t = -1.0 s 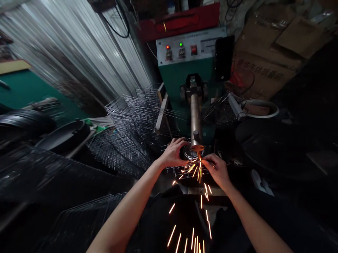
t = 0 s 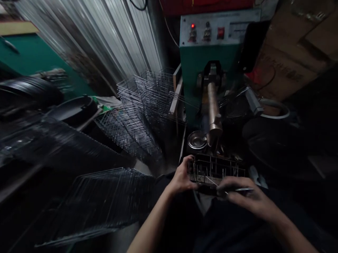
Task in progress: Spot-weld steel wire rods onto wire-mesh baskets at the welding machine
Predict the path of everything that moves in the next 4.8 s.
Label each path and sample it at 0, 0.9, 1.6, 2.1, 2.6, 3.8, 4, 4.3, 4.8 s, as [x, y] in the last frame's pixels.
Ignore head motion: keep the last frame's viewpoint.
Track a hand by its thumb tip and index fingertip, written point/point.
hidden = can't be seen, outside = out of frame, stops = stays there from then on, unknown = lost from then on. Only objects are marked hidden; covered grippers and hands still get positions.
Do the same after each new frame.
wire-mesh basket: [217, 174] [230, 161] [228, 156] [224, 151] [226, 150] [214, 147] [213, 149] [212, 152] [198, 161]
bunch of short steel rods: [239, 190] hidden hidden [223, 165] [224, 164] [223, 152] [224, 152] [227, 156] [235, 163]
left hand: [199, 189]/[194, 162] [216, 176]/[210, 157] [216, 169]/[209, 153] [212, 159]/[205, 145] [212, 160]/[206, 145] [209, 151]/[203, 137] [209, 152]/[202, 136] [199, 167]/[187, 150] [187, 178]/[175, 156]
right hand: [228, 198]/[219, 193] [225, 175]/[213, 169] [220, 167]/[209, 163] [215, 157]/[211, 156] [215, 156]/[212, 155] [215, 147]/[215, 148] [216, 147]/[215, 149] [233, 156]/[231, 155] [236, 173]/[236, 172]

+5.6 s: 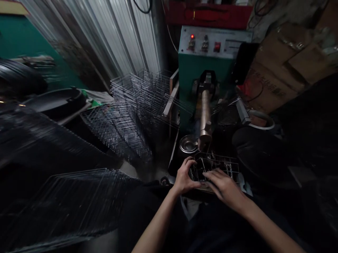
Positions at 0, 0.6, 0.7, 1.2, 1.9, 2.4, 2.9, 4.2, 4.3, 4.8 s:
wire-mesh basket: [214, 171] [217, 166] [218, 165] [216, 162] [211, 157] [206, 152] [203, 152] [212, 176] [215, 174] [218, 166]
left hand: [202, 183]/[198, 164] [203, 179]/[199, 162] [204, 177]/[198, 160] [204, 174]/[198, 158] [201, 162]/[196, 148] [200, 155]/[193, 141] [195, 163]/[185, 139] [198, 187]/[194, 166] [202, 186]/[197, 165] [205, 178]/[199, 160]
right hand: [210, 181]/[201, 176] [211, 178]/[200, 172] [211, 176]/[200, 170] [210, 172]/[200, 167] [205, 159]/[204, 159] [207, 151]/[207, 153] [211, 152]/[211, 151] [204, 184]/[196, 178] [211, 184]/[199, 176] [211, 177]/[201, 172]

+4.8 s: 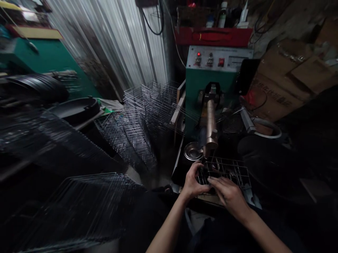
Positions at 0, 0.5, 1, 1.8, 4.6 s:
wire-mesh basket: [223, 175] [221, 172] [217, 166] [212, 161] [204, 174]
left hand: [210, 187]/[204, 168] [209, 182]/[203, 164] [208, 172]/[201, 157] [207, 164]/[200, 150] [202, 184]/[190, 163]
right hand: [217, 186]/[207, 181] [215, 180]/[205, 176] [212, 169]/[209, 166] [212, 160]/[211, 153] [282, 204]/[279, 204]

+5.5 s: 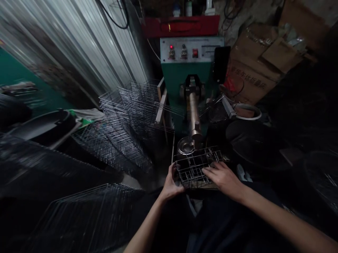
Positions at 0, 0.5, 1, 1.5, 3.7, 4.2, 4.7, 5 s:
wire-mesh basket: [200, 168] [197, 163] [196, 161] [192, 155] [201, 175] [204, 167] [201, 160] [200, 159]
left hand: [188, 186]/[177, 163] [187, 183]/[176, 160] [186, 178]/[176, 158] [183, 169]/[173, 151] [197, 190]/[190, 167] [197, 183]/[192, 164] [195, 172]/[187, 149] [194, 170]/[187, 148]
right hand: [211, 174]/[202, 170] [208, 172]/[198, 168] [207, 166]/[198, 164] [200, 153]/[201, 154] [211, 182]/[197, 180] [210, 179]/[202, 175] [205, 167]/[198, 164] [206, 165]/[197, 162]

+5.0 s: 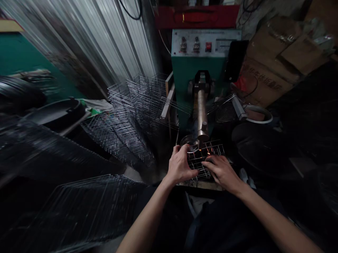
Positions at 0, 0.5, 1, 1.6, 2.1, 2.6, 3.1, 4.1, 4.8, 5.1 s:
wire-mesh basket: [203, 160] [198, 153] [198, 150] [202, 171] [201, 177] [205, 170] [202, 161] [197, 153] [197, 150] [194, 151]
bunch of short steel rods: hidden [212, 160] [221, 165] [235, 172] hidden hidden hidden hidden hidden hidden
left hand: [196, 170]/[191, 147] [195, 157]/[188, 139] [189, 157]/[182, 129] [184, 182]/[178, 156] [196, 186]/[192, 160] [199, 179]/[193, 155] [198, 169]/[191, 148] [196, 157]/[189, 138] [194, 150]/[187, 136] [184, 167]/[168, 140]
right hand: [209, 167]/[201, 163] [205, 153]/[207, 152] [216, 150]/[211, 150] [233, 172]/[234, 171] [204, 185]/[201, 181] [212, 179]/[203, 172] [210, 168]/[201, 164] [207, 156]/[206, 156] [203, 148]/[204, 150] [224, 159]/[222, 157]

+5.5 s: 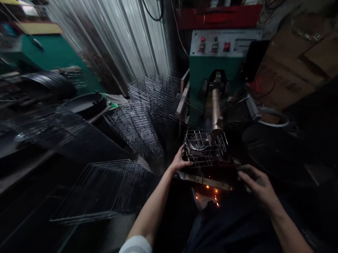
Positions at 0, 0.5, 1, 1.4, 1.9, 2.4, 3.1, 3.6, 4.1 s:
wire-mesh basket: [205, 148] [203, 174] [215, 169] [215, 163] [214, 156] [212, 153] [208, 147] [210, 147] [208, 139]
bunch of short steel rods: [239, 167] [210, 201] hidden hidden hidden hidden hidden hidden hidden
left hand: [194, 163]/[185, 144] [191, 185]/[186, 156] [207, 178]/[206, 148] [210, 171]/[209, 144] [210, 163]/[208, 138] [212, 153]/[206, 134] [207, 147]/[205, 128] [193, 125]/[189, 123] [193, 122]/[193, 127]
right hand: [241, 174]/[239, 172] [226, 219]/[211, 206] [219, 179]/[209, 169] [222, 173]/[213, 164] [221, 164]/[211, 157] [218, 151]/[214, 147] [218, 143]/[220, 145] [237, 129]/[235, 128] [225, 125]/[225, 127]

